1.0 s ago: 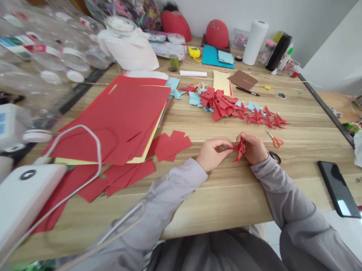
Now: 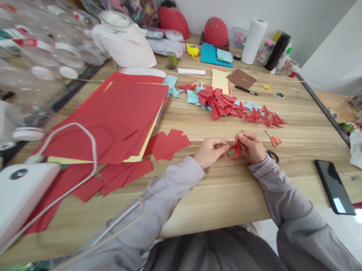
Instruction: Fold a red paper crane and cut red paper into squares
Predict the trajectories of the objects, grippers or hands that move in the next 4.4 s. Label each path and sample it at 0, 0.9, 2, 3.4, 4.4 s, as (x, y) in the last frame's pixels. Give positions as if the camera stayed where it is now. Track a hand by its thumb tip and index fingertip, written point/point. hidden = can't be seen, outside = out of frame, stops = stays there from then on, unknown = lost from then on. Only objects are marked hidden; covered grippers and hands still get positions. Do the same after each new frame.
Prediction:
red paper crane: (238, 147) (238, 146) (236, 146) (234, 147) (225, 138)
left hand: (232, 147)/(230, 150) (234, 144)/(228, 148) (235, 149)/(231, 141) (234, 151)/(230, 138) (229, 144)/(227, 129)
right hand: (238, 134)/(235, 143) (241, 131)/(238, 141) (238, 133)/(235, 141) (236, 134)/(231, 142) (228, 142)/(229, 139)

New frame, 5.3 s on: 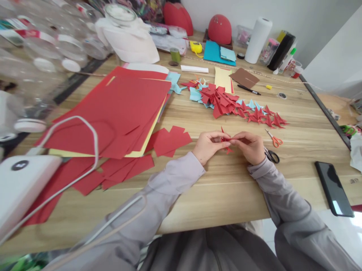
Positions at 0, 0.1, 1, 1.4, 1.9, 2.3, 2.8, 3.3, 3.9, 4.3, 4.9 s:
right hand: (230, 140)/(231, 140) (229, 140)/(231, 140) (231, 139)/(232, 141) (228, 142)/(230, 141) (235, 136)/(237, 137) (231, 140)/(233, 138) (233, 142)/(232, 138) (233, 140)/(232, 138) (231, 141)/(233, 140) (227, 146)/(232, 142) (234, 142)/(239, 140)

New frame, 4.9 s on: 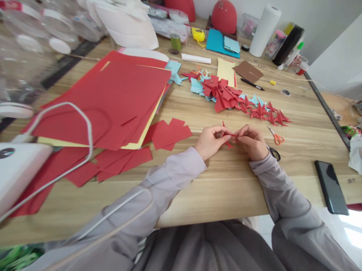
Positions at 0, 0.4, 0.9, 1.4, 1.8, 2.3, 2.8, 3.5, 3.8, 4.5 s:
right hand: (237, 137)/(241, 136) (241, 127)/(243, 130) (234, 135)/(236, 133) (234, 136)/(235, 134) (235, 136)/(235, 134) (235, 134)/(236, 134) (233, 136)/(235, 136) (238, 130)/(236, 129) (234, 133)/(234, 136) (233, 134)/(233, 137)

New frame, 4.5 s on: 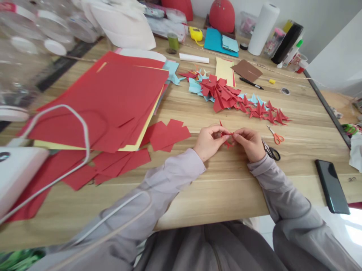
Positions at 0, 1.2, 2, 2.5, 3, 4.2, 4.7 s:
right hand: (232, 134)/(232, 137) (231, 141)/(232, 136) (233, 139)/(232, 138) (232, 143)/(236, 142) (232, 143)/(236, 141) (236, 137)/(236, 131) (232, 136)/(232, 139)

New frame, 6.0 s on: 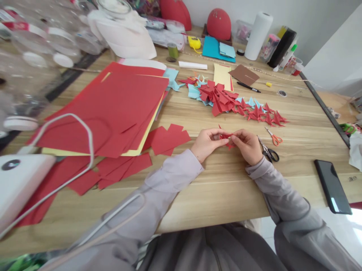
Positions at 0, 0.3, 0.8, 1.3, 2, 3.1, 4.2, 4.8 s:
red paper crane: (226, 137) (226, 137) (226, 135) (227, 137) (227, 138) (229, 136) (235, 142) (235, 142)
left hand: (233, 142)/(230, 135) (233, 142)/(231, 135) (226, 129)/(229, 130) (231, 139)/(228, 131) (228, 135)/(224, 128) (229, 135)/(230, 134) (235, 145)/(235, 143) (233, 145)/(233, 142)
right hand: (230, 136)/(231, 139) (231, 135)/(232, 140) (231, 136)/(232, 136) (230, 138)/(228, 138) (230, 138)/(228, 139) (234, 136)/(230, 137) (238, 129)/(237, 134) (241, 127)/(241, 133)

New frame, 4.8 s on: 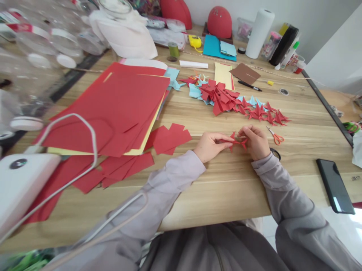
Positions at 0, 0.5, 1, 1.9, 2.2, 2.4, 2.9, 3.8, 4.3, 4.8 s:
red paper crane: (236, 142) (229, 138) (228, 137) (232, 132) (231, 134) (228, 134) (239, 128) hidden hidden hidden
left hand: (234, 144)/(235, 141) (234, 141)/(232, 135) (235, 141)/(232, 133) (223, 130)/(224, 120) (229, 133)/(228, 128) (226, 132)/(226, 129) (220, 127)/(217, 122) (221, 128)/(221, 127) (214, 130)/(211, 137) (157, 107)/(155, 111)
right hand: (243, 126)/(242, 132) (236, 134)/(237, 127) (232, 136)/(233, 136) (237, 133)/(237, 134) (235, 134)/(235, 135) (235, 136)/(234, 137) (244, 131)/(242, 132) (256, 121)/(253, 130) (242, 130)/(248, 144) (246, 128)/(248, 139)

